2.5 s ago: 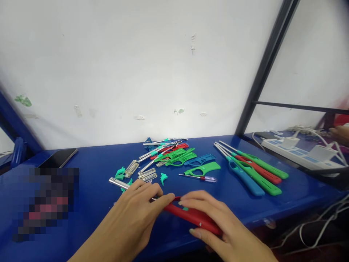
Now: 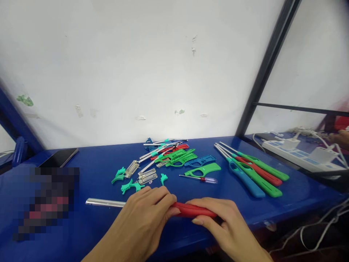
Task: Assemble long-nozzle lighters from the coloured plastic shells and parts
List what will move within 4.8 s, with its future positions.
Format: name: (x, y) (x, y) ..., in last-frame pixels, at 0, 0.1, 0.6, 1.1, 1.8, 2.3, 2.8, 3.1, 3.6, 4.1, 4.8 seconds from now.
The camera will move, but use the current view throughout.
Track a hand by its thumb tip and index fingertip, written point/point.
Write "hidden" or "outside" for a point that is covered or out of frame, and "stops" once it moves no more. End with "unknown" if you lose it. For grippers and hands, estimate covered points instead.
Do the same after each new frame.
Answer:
red long-nozzle lighter: (176, 208) (176, 209) (178, 216) (163, 217) stops
small screwdriver with purple handle: (202, 179) (202, 179) (202, 179) (202, 179) (203, 179) (203, 179) (203, 180) (203, 178) (211, 173) (209, 193) (212, 190)
left hand: (172, 204)/(175, 215) (170, 205)/(175, 215) (167, 224)/(174, 224) (120, 192)/(130, 196) (128, 180)/(131, 187) (126, 183)/(136, 183) (126, 181)/(133, 188) (129, 180)/(132, 186) (145, 179)/(149, 180) (170, 195)/(182, 195) (164, 197)/(183, 194)
right hand: (191, 218)/(184, 211) (192, 220)/(183, 210) (189, 217)/(184, 208) (194, 207)/(186, 200) (206, 181)/(204, 181) (206, 181)/(204, 182) (206, 182)/(204, 182) (207, 180)/(205, 180) (216, 173)/(212, 172) (216, 179)/(208, 192) (219, 177)/(213, 190)

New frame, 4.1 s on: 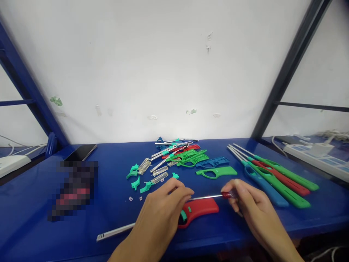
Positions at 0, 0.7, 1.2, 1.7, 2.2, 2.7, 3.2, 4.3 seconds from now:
red long-nozzle lighter: (183, 213) (183, 213) (183, 213) (183, 213) (183, 213) (180, 212) (182, 200) (197, 199)
small screwdriver with purple handle: (224, 195) (227, 192) (226, 193) (225, 194) (224, 196) (207, 198) (207, 199) (235, 196)
left hand: (183, 194)/(195, 194) (177, 195)/(196, 194) (176, 197)/(197, 196) (177, 197)/(194, 196) (178, 196)/(193, 196) (163, 188)/(178, 190) (164, 189)/(178, 191) (190, 201)/(203, 201)
right hand: (231, 181)/(222, 194) (235, 179)/(227, 192) (232, 180)/(224, 192) (229, 185)/(223, 194) (227, 190)/(224, 195) (203, 217)/(198, 190) (208, 206)/(202, 195) (247, 190)/(239, 195)

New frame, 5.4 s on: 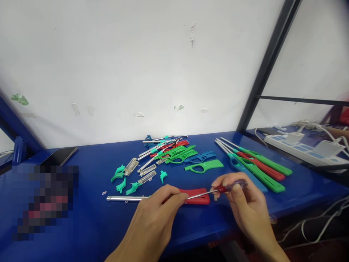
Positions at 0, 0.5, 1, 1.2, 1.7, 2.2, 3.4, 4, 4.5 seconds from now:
red long-nozzle lighter: (183, 196) (183, 196) (183, 196) (183, 196) (168, 195) (168, 195) (158, 212) (149, 216) (148, 214)
small screwdriver with purple handle: (219, 189) (219, 189) (219, 191) (219, 192) (224, 167) (220, 168) (211, 177) (194, 174) (199, 175)
left hand: (177, 199)/(191, 198) (177, 201)/(192, 193) (173, 201)/(191, 192) (177, 203)/(194, 193) (199, 188)/(215, 176) (197, 190)/(211, 186) (187, 209)/(199, 195) (181, 207)/(190, 194) (182, 209)/(190, 193)
right hand: (230, 183)/(224, 187) (231, 183)/(224, 186) (232, 186)/(223, 188) (230, 187)/(224, 185) (217, 169)/(214, 153) (215, 169)/(211, 153) (211, 173)/(208, 163) (193, 167)/(184, 161) (193, 173)/(189, 163)

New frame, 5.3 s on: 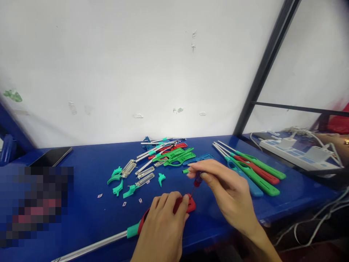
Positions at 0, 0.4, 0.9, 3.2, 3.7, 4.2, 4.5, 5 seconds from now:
red long-nozzle lighter: (146, 219) (146, 219) (146, 219) (238, 158) (283, 165) (276, 169) stops
left hand: (180, 212)/(189, 198) (180, 212)/(189, 197) (181, 212)/(189, 197) (190, 224)/(204, 222) (177, 213)/(188, 209) stops
right hand: (199, 173)/(188, 168) (196, 178)/(193, 172) (197, 182)/(185, 175) (255, 166)/(239, 156) (293, 166)/(290, 173) (250, 155)/(245, 154) (191, 156)/(181, 155) (177, 156)/(173, 157)

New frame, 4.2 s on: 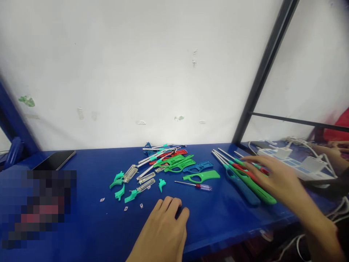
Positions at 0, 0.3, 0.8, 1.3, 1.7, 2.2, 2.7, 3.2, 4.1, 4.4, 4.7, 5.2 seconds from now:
green lighter shell half: hidden (173, 162) (173, 162) (173, 162) (175, 164) (177, 166) (173, 215) (175, 218) stops
metal nozzle with teal collar and wires: hidden (158, 162) (158, 162) (158, 162) (158, 162) (158, 162) (158, 162) (158, 162) (161, 153) (158, 184) (153, 195) (150, 201)
left hand: (178, 222)/(187, 218) (178, 222)/(187, 217) (179, 221)/(188, 217) (179, 222)/(188, 218) (179, 221)/(187, 217) (179, 223)/(188, 218) (154, 193)/(162, 198) (131, 181)/(137, 185) (135, 177)/(139, 159) (151, 188)/(161, 176) (148, 196)/(160, 188) (150, 205)/(161, 195)
right hand: (248, 164)/(244, 163) (191, 163)/(182, 161) (178, 162)/(173, 163) (180, 157)/(174, 159) (180, 163)/(174, 161) (179, 166)/(178, 164) (182, 216)/(180, 212) (165, 164)/(164, 164) (167, 151)/(167, 151) (163, 185)/(162, 179) (170, 201)/(165, 179) (167, 198)/(163, 196)

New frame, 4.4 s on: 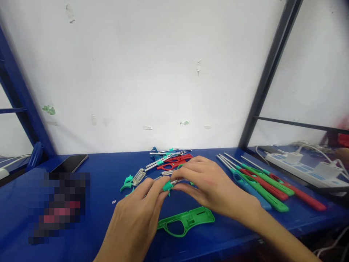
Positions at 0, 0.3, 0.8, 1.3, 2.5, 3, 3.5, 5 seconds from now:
metal nozzle with teal collar and wires: (167, 187) (163, 197) (161, 203) (154, 204) (152, 227) (153, 228) (153, 230) (164, 223)
left hand: (162, 190)/(170, 179) (158, 199)/(169, 191) (161, 207)/(171, 197) (158, 206)/(166, 204) (146, 224)/(153, 233) (149, 222)/(152, 235) (144, 225)/(150, 236) (169, 191)/(168, 187)
right hand: (173, 188)/(172, 182) (180, 204)/(174, 182) (177, 200)/(173, 199) (175, 208)/(170, 193) (179, 230)/(171, 223) (180, 229)/(172, 224) (179, 230)/(171, 224) (190, 221)/(191, 223)

